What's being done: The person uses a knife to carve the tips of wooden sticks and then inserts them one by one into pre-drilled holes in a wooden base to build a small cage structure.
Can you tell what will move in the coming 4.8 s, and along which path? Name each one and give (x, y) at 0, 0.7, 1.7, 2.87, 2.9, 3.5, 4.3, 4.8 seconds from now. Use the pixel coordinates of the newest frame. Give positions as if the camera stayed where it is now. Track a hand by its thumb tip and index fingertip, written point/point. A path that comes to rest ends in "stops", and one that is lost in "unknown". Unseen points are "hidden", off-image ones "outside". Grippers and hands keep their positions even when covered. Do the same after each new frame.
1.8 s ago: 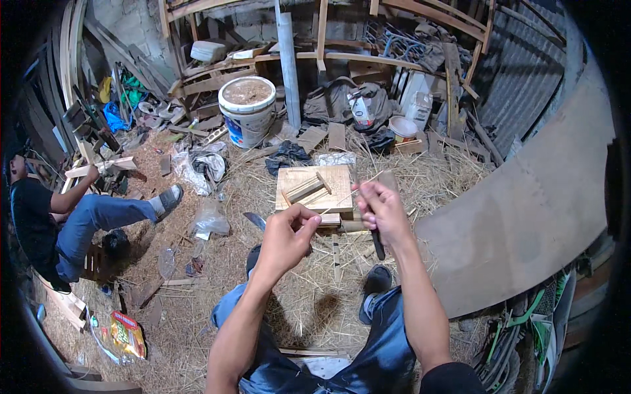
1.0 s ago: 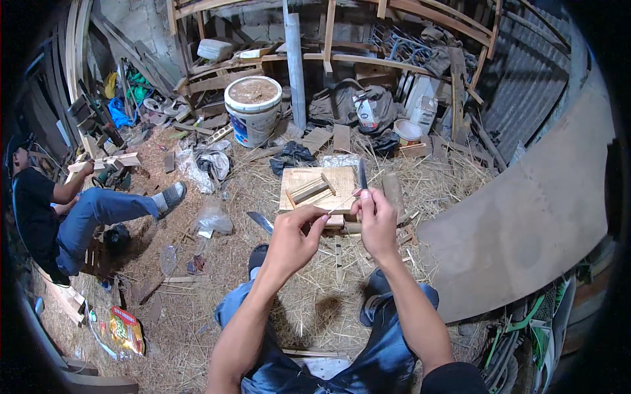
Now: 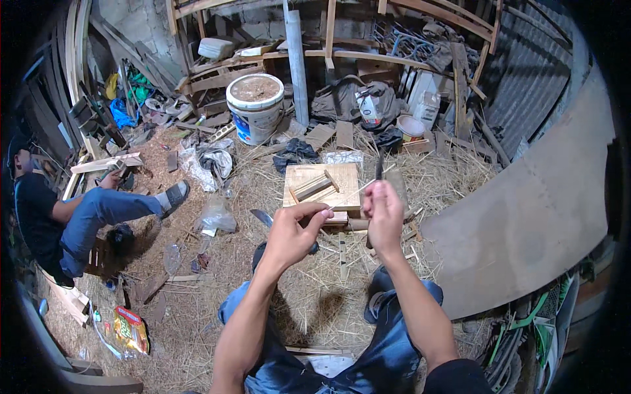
small knife with black handle: (378, 184) (377, 184) (345, 192) (374, 184) (377, 182) (364, 193) (374, 188) (376, 184)
thin wooden stick: (361, 189) (359, 189) (357, 185) (359, 177) (359, 176) (352, 191) (359, 191) (368, 185)
left hand: (326, 215)/(326, 211) (323, 214)/(322, 212) (320, 214)/(320, 214) (319, 211)/(322, 202) (318, 210)/(321, 201) (310, 219)/(320, 204) (315, 217)/(323, 206) (325, 220)/(326, 212)
right hand: (370, 188)/(358, 201) (365, 191)/(354, 204) (356, 196)/(346, 204) (363, 192)/(355, 199) (367, 190)/(358, 198) (359, 192)/(351, 203) (373, 190)/(361, 199) (375, 185)/(362, 187)

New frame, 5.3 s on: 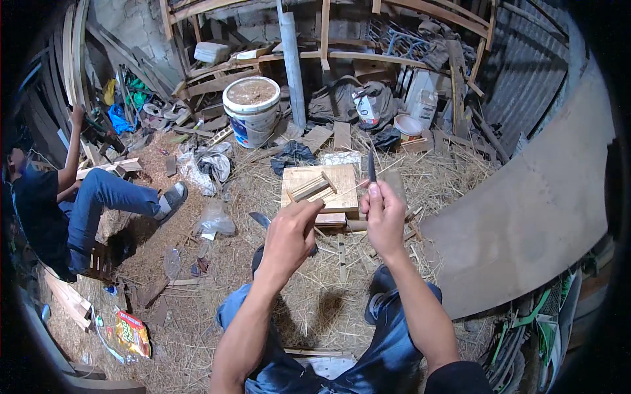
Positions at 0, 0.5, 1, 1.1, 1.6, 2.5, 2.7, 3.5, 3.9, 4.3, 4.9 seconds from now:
small knife with black handle: (373, 183) (375, 183) (370, 185) (356, 192) (346, 195) (370, 184) (363, 183) (349, 191) (364, 178) (344, 190) (360, 184)
thin wooden stick: (355, 187) (353, 190) (350, 191) (348, 192) (339, 195) (358, 179) (358, 173) (363, 180) (354, 179) (351, 183) (352, 170)
left hand: (311, 223)/(319, 204) (303, 227)/(318, 203) (306, 220)/(322, 200) (305, 219)/(316, 199) (306, 219)/(320, 200) (322, 214)/(326, 208) (321, 214)/(325, 209) (310, 218)/(322, 204) (316, 213)/(321, 213) (311, 213)/(315, 218) (312, 214)/(318, 210)
right hand: (370, 187)/(360, 192) (371, 188)/(358, 196) (362, 195)/(351, 203) (361, 194)/(350, 203) (353, 196)/(344, 208) (372, 187)/(358, 182) (367, 188)/(354, 184) (356, 193)/(346, 200) (358, 190)/(348, 192) (350, 195)/(342, 202) (367, 184)/(360, 191)

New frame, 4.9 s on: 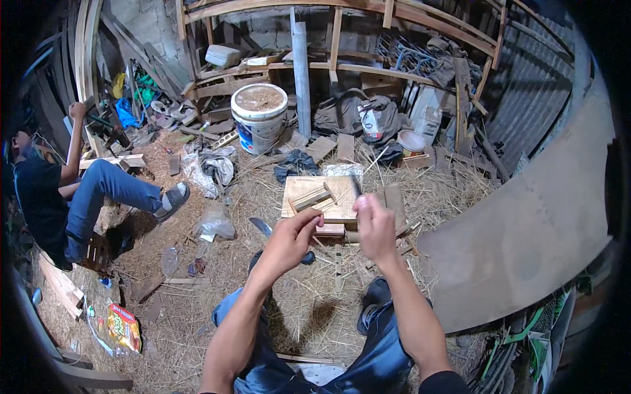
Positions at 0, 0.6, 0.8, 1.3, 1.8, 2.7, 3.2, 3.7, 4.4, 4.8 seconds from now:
small knife with black handle: (360, 197) (362, 196) (350, 199) (348, 202) (355, 203) (361, 199) (358, 198) (359, 199) (363, 198) (358, 201)
thin wooden stick: (353, 183) (348, 198) (345, 204) (355, 197) (344, 204) (356, 197) (345, 198) (344, 201) (350, 203) (345, 203)
left hand: (312, 223)/(318, 220) (298, 222)/(312, 204) (303, 224)/(317, 209) (310, 226)/(321, 209) (303, 225)/(316, 208) (308, 227)/(321, 209) (302, 224)/(315, 209) (304, 221)/(317, 206) (309, 228)/(323, 209) (303, 223)/(316, 208)
right hand: (367, 198)/(359, 204) (371, 195)/(359, 206) (361, 200)/(350, 211) (355, 204)/(345, 212) (360, 203)/(350, 213) stops

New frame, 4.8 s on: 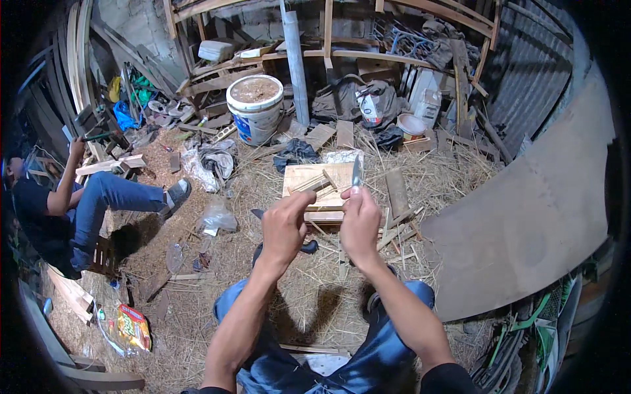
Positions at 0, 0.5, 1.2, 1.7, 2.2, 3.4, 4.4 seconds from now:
small knife with black handle: (356, 187) (337, 193) (365, 179) (341, 187) (358, 188) (369, 186) (344, 239)
thin wooden stick: (342, 190) (351, 187) (347, 187) (354, 179) (344, 208) (375, 178) (310, 190)
left hand: (301, 212)/(312, 196) (303, 214)/(316, 197) (304, 214)/(315, 200) (302, 213)/(314, 197) (329, 211)/(328, 203) (305, 199)/(296, 194) (320, 201)/(325, 196)
right hand: (361, 190)/(348, 197) (346, 195)/(335, 202) (359, 188)/(351, 194) (346, 193)/(337, 198) (350, 188)/(346, 192) (358, 183)/(350, 186) (334, 202)/(329, 209)

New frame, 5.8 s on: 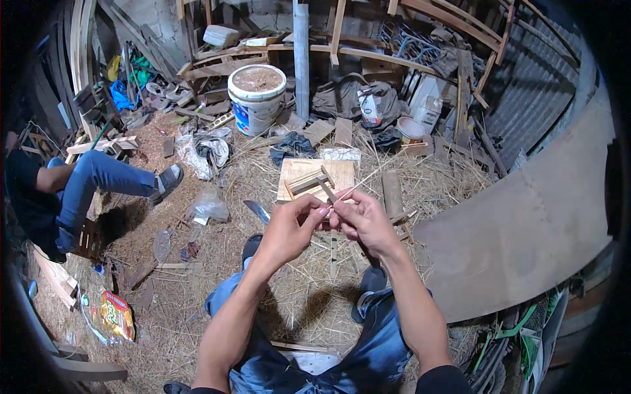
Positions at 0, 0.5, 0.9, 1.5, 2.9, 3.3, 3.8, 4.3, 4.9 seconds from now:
small knife with black handle: (334, 201) (352, 201) (389, 201) (330, 207) (431, 207) (356, 191) (375, 211) (346, 197) (352, 205)
thin wooden stick: (355, 186) (363, 196) (355, 203) (361, 166) (344, 183) (355, 179) (360, 195) (361, 185) (364, 193)
left hand: (324, 212)/(323, 212) (324, 221)/(322, 224) (317, 223)/(315, 225) (321, 210)/(321, 212) (305, 219)/(301, 218) (313, 212)/(309, 211) (317, 221)/(314, 220) (329, 221)/(326, 217) (336, 219)/(334, 217)
right hand: (337, 203)/(330, 202) (353, 201)/(351, 206) (382, 187)/(378, 193) (339, 207)/(332, 204) (429, 176)/(420, 178) (360, 190)/(354, 184) (369, 186)/(361, 190) (348, 198)/(345, 199) (358, 201)/(351, 204)

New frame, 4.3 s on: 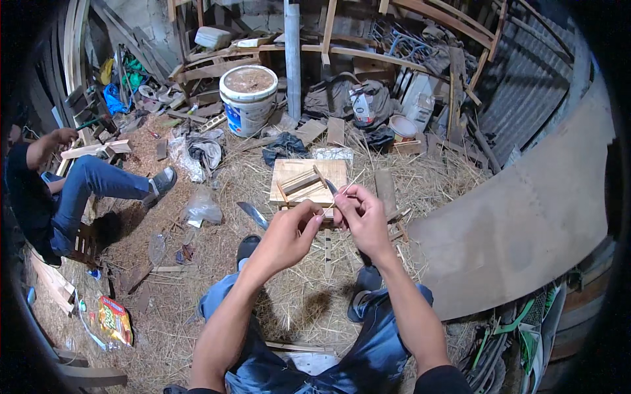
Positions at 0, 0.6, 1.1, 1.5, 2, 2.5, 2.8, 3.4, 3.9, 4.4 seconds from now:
small knife with black handle: (336, 196) (343, 204) (350, 199) (351, 203) (359, 207) (358, 204) (325, 204) (334, 205) (403, 207) (328, 206)
thin wooden stick: (352, 183) (355, 192) (351, 191) (349, 193) (344, 187) (354, 186) (351, 185) (357, 189) (355, 197) (350, 184)
right hand: (338, 197)/(336, 198) (349, 200)/(342, 203) (358, 191)/(349, 193) (353, 196)/(345, 199) (359, 190)/(349, 186) (357, 189)/(347, 190) (333, 203)/(327, 204) (339, 203)/(332, 207) (403, 173)/(394, 176) (336, 202)/(328, 197)

